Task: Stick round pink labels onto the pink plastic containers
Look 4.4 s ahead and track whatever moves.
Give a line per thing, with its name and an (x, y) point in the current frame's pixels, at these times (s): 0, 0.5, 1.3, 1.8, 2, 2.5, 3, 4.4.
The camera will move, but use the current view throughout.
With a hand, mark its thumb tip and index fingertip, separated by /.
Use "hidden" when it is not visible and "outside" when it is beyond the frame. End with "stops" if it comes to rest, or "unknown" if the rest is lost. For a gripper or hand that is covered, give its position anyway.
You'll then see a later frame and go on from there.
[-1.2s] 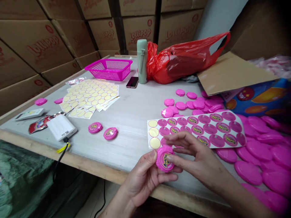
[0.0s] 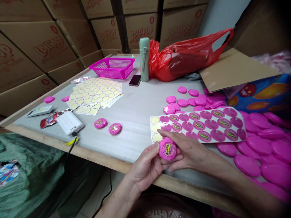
round pink plastic container: (168, 150) (167, 147) (173, 156) (102, 131) stops
sheet of round pink labels: (198, 127) (198, 127) (198, 127) (201, 128) (197, 129) (183, 135) (181, 139) (186, 142)
left hand: (160, 141)/(174, 143) (161, 141)/(172, 143) (168, 151)/(178, 147) (106, 131)/(101, 123) (112, 140)/(107, 129) (158, 125)/(146, 112) (158, 119)/(155, 120) (132, 123)/(153, 118)
right hand: (170, 172)/(158, 132) (162, 145)/(158, 136) (165, 146)/(160, 145) (181, 119)/(181, 112) unknown

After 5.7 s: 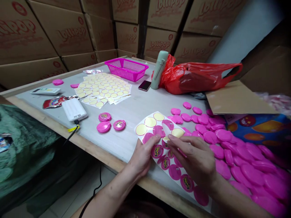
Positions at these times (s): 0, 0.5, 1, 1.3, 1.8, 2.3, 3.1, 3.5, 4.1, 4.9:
sheet of round pink labels: (170, 154) (174, 153) (175, 153) (173, 154) (172, 149) (139, 116) stops
round pink plastic container: hidden hidden hidden hidden hidden (177, 133) (189, 164) (186, 170) (170, 150) (175, 156)
round pink label: hidden hidden hidden hidden hidden (231, 135) (205, 144) (180, 141) (184, 154) (180, 161)
round pink label: hidden hidden hidden hidden hidden (244, 128) (214, 131) (187, 129) (183, 131) (178, 133)
round pink label: (168, 125) (169, 126) (175, 126) (179, 125) (173, 145) outside (246, 123) (209, 120) (196, 122) (191, 121)
left hand: (161, 133)/(158, 123) (161, 135)/(163, 127) (163, 136)/(165, 129) (167, 141)/(165, 126) (158, 134)/(160, 131) (125, 95)/(112, 84) (199, 178)/(188, 154) (182, 163)/(189, 158) (163, 145)/(171, 144) (167, 148)/(177, 149)
right hand: (176, 146)/(172, 137) (166, 148)/(173, 136) (168, 150)/(172, 142) (171, 148)/(181, 134) (170, 158)/(170, 155) (228, 141)/outside (212, 147)/(243, 127) (189, 144)/(212, 125) (190, 153)/(199, 125) (185, 158)/(195, 125)

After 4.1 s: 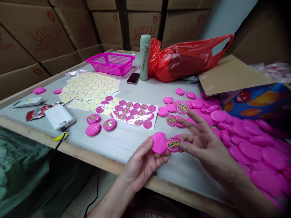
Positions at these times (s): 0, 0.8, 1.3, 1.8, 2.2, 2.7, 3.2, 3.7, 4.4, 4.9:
round pink plastic container: (159, 143) (165, 148) (165, 148) (166, 150) (166, 150) (168, 152) (168, 153) (168, 152) stops
round pink label: (174, 144) (170, 152) (167, 150) (167, 154) (167, 153) (168, 153) (169, 154) (169, 153) stops
round pink label: (171, 120) (166, 123) (164, 124) (163, 126) (165, 125) (167, 123) (167, 124) (169, 123) hidden hidden
round pink label: (183, 108) (178, 108) (174, 111) (174, 110) (175, 108) (176, 108) (176, 108) (175, 109) (177, 109) (179, 107)
left hand: (153, 138)/(161, 135) (157, 140)/(168, 140) (155, 140)/(169, 142) (158, 141)/(170, 145) (160, 142)/(172, 147) (162, 144)/(173, 149) (163, 144)/(174, 150) (163, 145)/(174, 150) (161, 144)/(173, 148) (160, 144)/(173, 147)
right hand: (179, 142)/(187, 111) (174, 148)/(183, 112) (173, 145)/(178, 112) (172, 152)/(179, 111) (172, 149)/(179, 111) (171, 149)/(178, 111) (172, 150)/(178, 112) (171, 149)/(177, 112) (172, 149)/(178, 115) (166, 150)/(178, 112)

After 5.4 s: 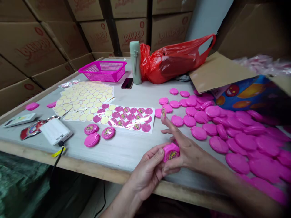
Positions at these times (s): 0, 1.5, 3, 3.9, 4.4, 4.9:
round pink plastic container: (171, 153) (119, 142) stops
round pink plastic container: (158, 113) (163, 154) (166, 151) (164, 153) (164, 154) (163, 150)
round pink label: (172, 156) (119, 142) stops
round pink label: hidden (162, 124) (164, 156) (163, 154) (164, 154) (162, 153)
round pink label: (163, 114) (184, 106) (167, 115) (168, 114) (170, 112) (167, 120)
left hand: (164, 149)/(172, 145) (153, 149)/(164, 140) (156, 143)/(168, 149) (157, 143)/(169, 147) (157, 143)/(168, 148) (156, 142)/(165, 147)
right hand: (163, 169)/(166, 119) (167, 157)/(183, 114) (167, 150)/(171, 116) (167, 150)/(171, 119) (168, 149)/(172, 117) (170, 151)/(171, 125)

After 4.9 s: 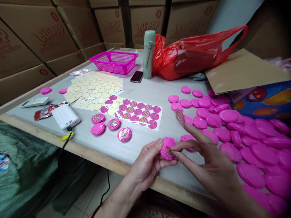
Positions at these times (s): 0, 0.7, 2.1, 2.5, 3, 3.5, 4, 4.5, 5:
round pink label: (180, 117) (187, 117) (173, 121) (173, 121) (173, 121) (176, 116) (185, 110) (175, 114) (175, 114)
left hand: (164, 140)/(172, 146) (156, 135)/(168, 140) (163, 139)/(177, 146) (163, 139)/(176, 146) (163, 139)/(177, 146) (162, 138)/(179, 144) (161, 139)/(176, 145) (163, 141)/(178, 151) (158, 139)/(177, 145)
right hand: (178, 150)/(184, 123) (181, 154)/(192, 122) (173, 146)/(176, 122) (173, 145)/(176, 123) (173, 143)/(175, 123) (171, 144)/(178, 120) (171, 145)/(185, 115) (169, 148)/(176, 117) (182, 129)/(176, 117)

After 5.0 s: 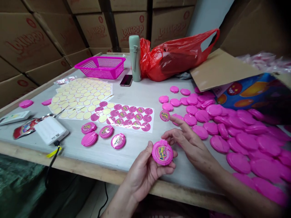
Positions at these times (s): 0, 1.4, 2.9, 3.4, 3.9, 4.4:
round pink plastic container: (162, 153) (164, 154) (98, 140) stops
round pink plastic container: hidden (181, 141) (170, 166) (157, 147) (162, 150) (165, 152)
round pink label: (162, 153) (164, 154) (97, 139) stops
round pink label: (165, 116) (178, 107) (159, 127) (169, 139) (166, 156) (165, 155)
left hand: (151, 142)/(170, 146) (156, 142)/(168, 142) (158, 153)/(181, 159) (150, 142)/(160, 141) (154, 144)/(166, 147) (157, 145)/(169, 151)
right hand: (172, 130)/(167, 118) (181, 118)/(181, 106) (172, 156)/(162, 129) (176, 143)/(173, 138) (168, 155)/(169, 154) (166, 151)/(168, 151)

